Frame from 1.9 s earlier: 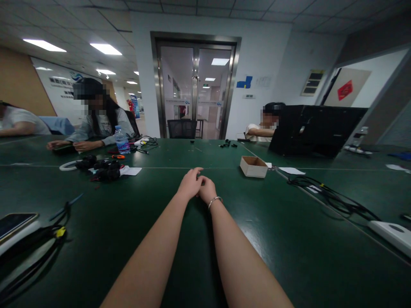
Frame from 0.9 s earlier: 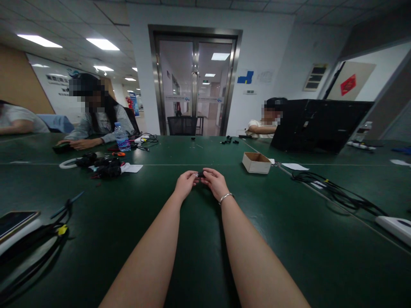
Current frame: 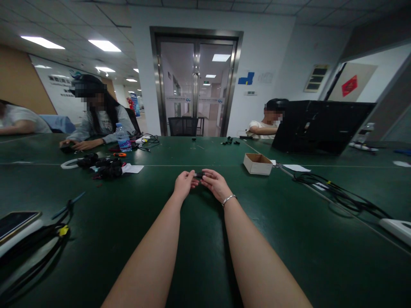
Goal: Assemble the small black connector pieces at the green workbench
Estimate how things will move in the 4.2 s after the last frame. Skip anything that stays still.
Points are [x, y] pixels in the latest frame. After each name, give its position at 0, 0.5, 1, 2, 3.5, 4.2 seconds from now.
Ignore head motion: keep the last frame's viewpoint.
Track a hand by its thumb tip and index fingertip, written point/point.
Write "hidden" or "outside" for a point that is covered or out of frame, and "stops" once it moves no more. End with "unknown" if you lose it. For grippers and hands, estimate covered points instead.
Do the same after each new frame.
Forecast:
left hand: [194, 170]/[194, 176] [197, 171]/[196, 177] [202, 176]/[198, 174] [193, 169]/[193, 176] [195, 171]/[193, 181] [198, 171]/[197, 173]

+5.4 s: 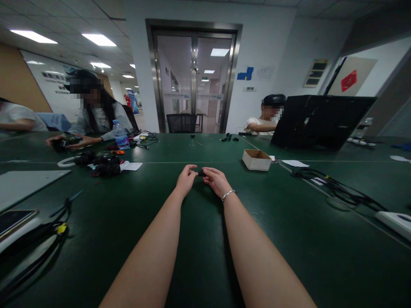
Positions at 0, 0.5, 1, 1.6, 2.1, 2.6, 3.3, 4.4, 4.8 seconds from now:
right hand: [202, 170]/[203, 169] [202, 171]/[202, 170] [202, 171]/[202, 169] [202, 171]/[202, 169] [202, 171]/[203, 169] [203, 171]/[203, 169] [195, 183]/[198, 178] unknown

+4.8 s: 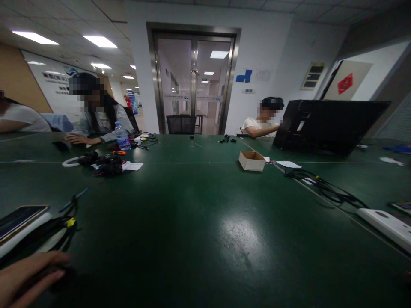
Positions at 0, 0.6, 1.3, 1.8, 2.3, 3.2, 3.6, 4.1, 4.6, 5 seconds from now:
small black connector piece: hidden [181, 181] [202, 175] [200, 172] stops

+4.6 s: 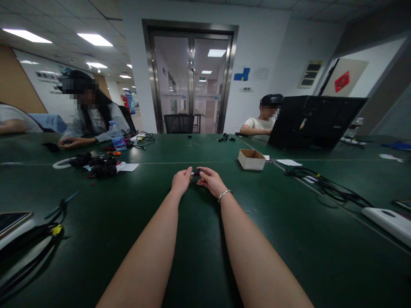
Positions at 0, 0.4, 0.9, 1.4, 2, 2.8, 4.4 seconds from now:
left hand: [191, 167]/[191, 179] [191, 166]/[191, 178] [193, 169]/[195, 170] [191, 166]/[191, 178] [186, 167]/[189, 180] [191, 170]/[193, 168] [191, 169]/[192, 168]

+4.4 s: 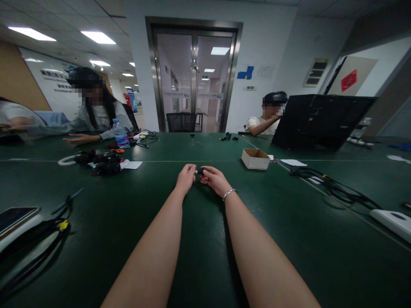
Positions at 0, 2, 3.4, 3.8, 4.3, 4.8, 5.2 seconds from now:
left hand: [194, 167]/[196, 166] [194, 247]/[209, 228] [194, 171]/[194, 166] [195, 170]/[199, 170] [194, 169]/[197, 168] stops

